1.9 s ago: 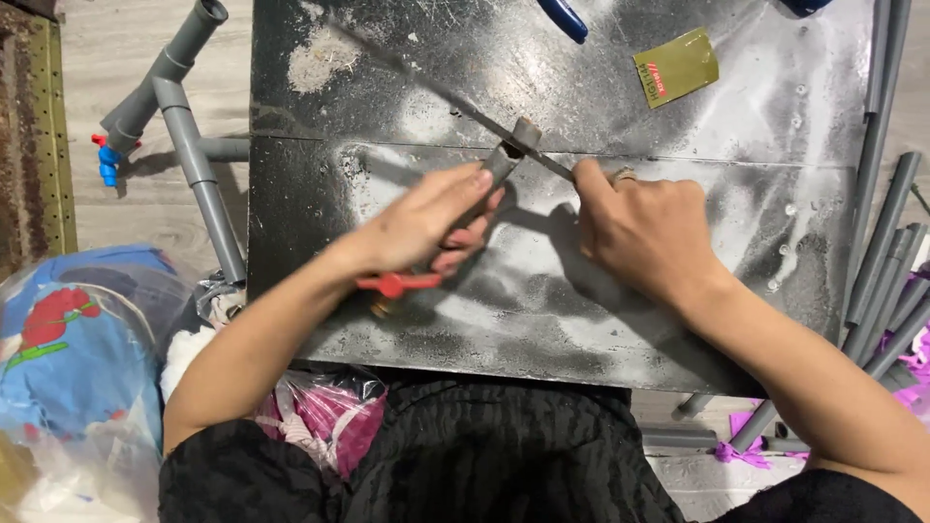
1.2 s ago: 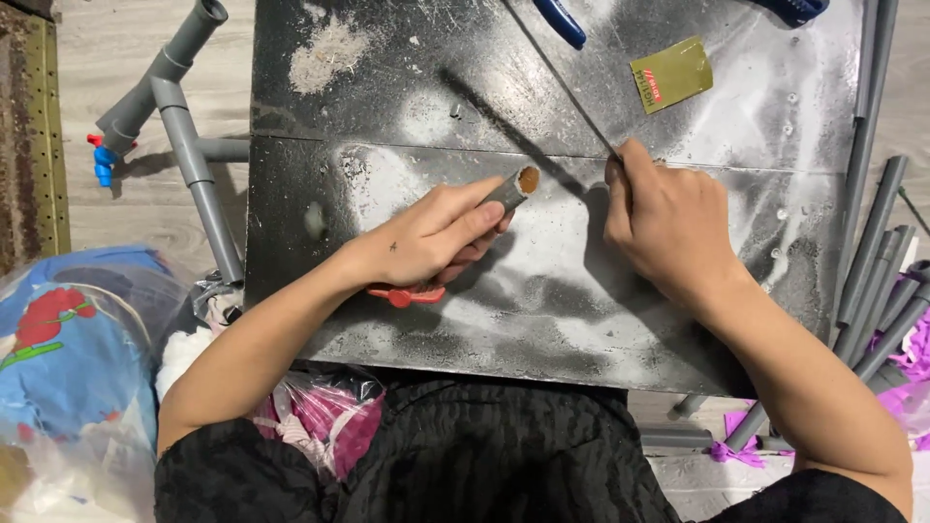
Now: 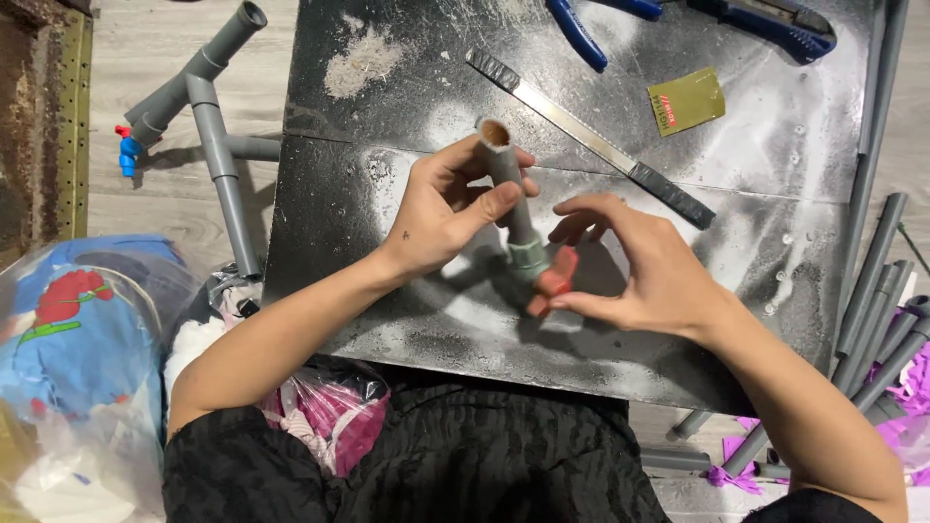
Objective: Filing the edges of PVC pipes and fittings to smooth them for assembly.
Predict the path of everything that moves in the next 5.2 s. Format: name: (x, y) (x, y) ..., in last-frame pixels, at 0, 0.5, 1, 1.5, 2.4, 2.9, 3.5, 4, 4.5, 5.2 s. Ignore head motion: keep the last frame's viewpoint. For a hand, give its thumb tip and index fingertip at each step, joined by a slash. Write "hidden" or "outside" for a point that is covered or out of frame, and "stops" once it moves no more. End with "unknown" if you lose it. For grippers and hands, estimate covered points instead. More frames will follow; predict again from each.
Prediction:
gray PVC pipe with red-handled valve: (520, 225) (539, 214) (538, 201) (515, 158) (379, 84) (298, 71) (327, 66) (471, 161) (485, 186) (497, 186)
blue utility knife: (764, 20) (764, 20) (764, 20) (764, 20) (764, 20) (764, 20) (764, 20) outside (735, 51) (735, 51)
left hand: (524, 184)/(532, 159) (528, 185)/(507, 100) (525, 185)/(499, 94) (294, 37)/outside (163, 27)/(169, 15) (266, 35)/(280, 31) (333, 46)/(353, 60) (481, 172)/(490, 158) (494, 195)/(507, 183) (509, 183)/(512, 190)
right hand: (552, 298)/(561, 206) (549, 306)/(551, 209) (551, 295)/(556, 203) (528, 227)/(541, 151) (403, 137)/(411, 80) (297, 145)/(320, 140) (633, 10)/outside (807, 48)/outside (825, 35)/(790, 1) (838, 1)/outside

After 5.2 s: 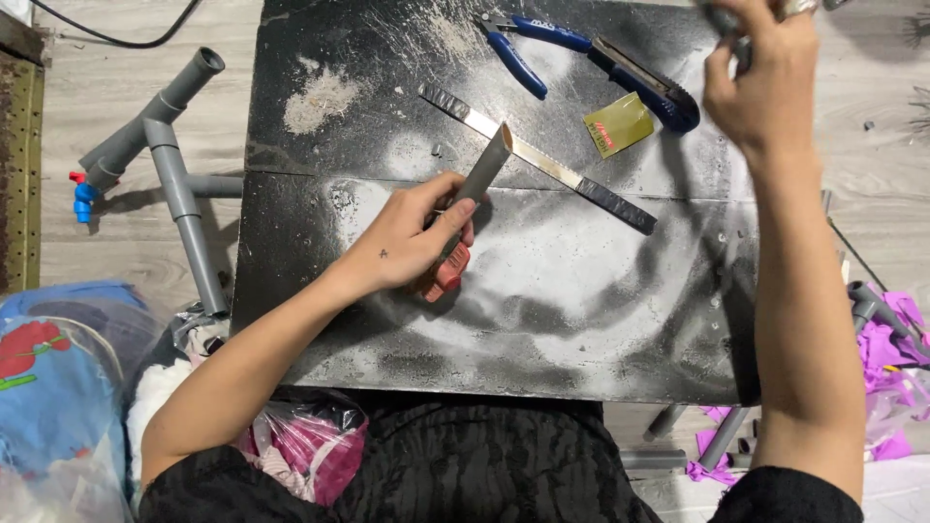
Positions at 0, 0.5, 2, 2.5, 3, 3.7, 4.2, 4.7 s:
gray PVC pipe with red-handled valve: (464, 208) (464, 206) (454, 199) (454, 197) (443, 184) (441, 184) (453, 194) (458, 203)
dark flat file with rounded ends: (729, 29) (526, 160) (547, 159) (558, 148) (581, 126) (538, 169) (537, 174) (546, 171)
left hand: (474, 205)/(477, 211) (470, 202)/(488, 188) (464, 210)/(477, 178) (464, 203)/(478, 158) (455, 194)/(465, 149) (459, 189)/(462, 140) (466, 203)/(471, 154) (467, 209)/(475, 154)
right hand: (731, 50)/(713, 3) (561, 193)/(521, 149) (553, 205)/(527, 149) (565, 191)/(539, 130) (584, 180)/(561, 123) (552, 199)/(530, 157) (544, 201)/(528, 164) (551, 212)/(532, 159)

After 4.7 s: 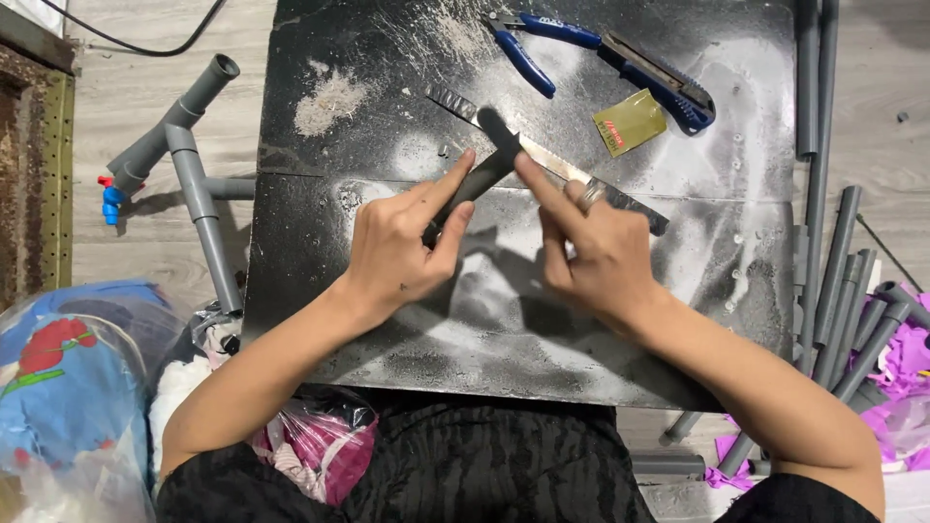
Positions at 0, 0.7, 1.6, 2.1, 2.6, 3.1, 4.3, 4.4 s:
dark flat file with rounded ends: (530, 166) (565, 151) (543, 170) (546, 173) (547, 174) (557, 162) stops
left hand: (464, 206)/(469, 150) (477, 204)/(485, 161) (485, 207)/(479, 184) (485, 208)/(479, 188) (482, 205)/(476, 185) (480, 205)/(484, 176) (481, 209)/(489, 182) (480, 208)/(490, 181)
right hand: (553, 205)/(528, 151) (574, 181)/(565, 129) (551, 184)/(536, 162) (555, 180)/(536, 162) (564, 178)/(534, 162) (573, 167)/(539, 155) (580, 170)/(542, 164) (581, 169)/(543, 164)

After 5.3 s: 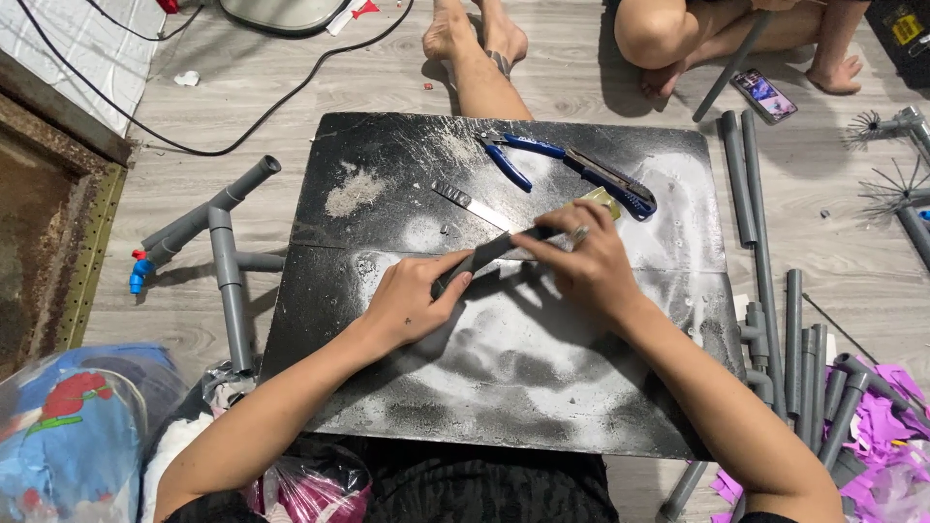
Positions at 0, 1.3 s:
left hand: (467, 276)/(475, 256) (459, 271)/(474, 234)

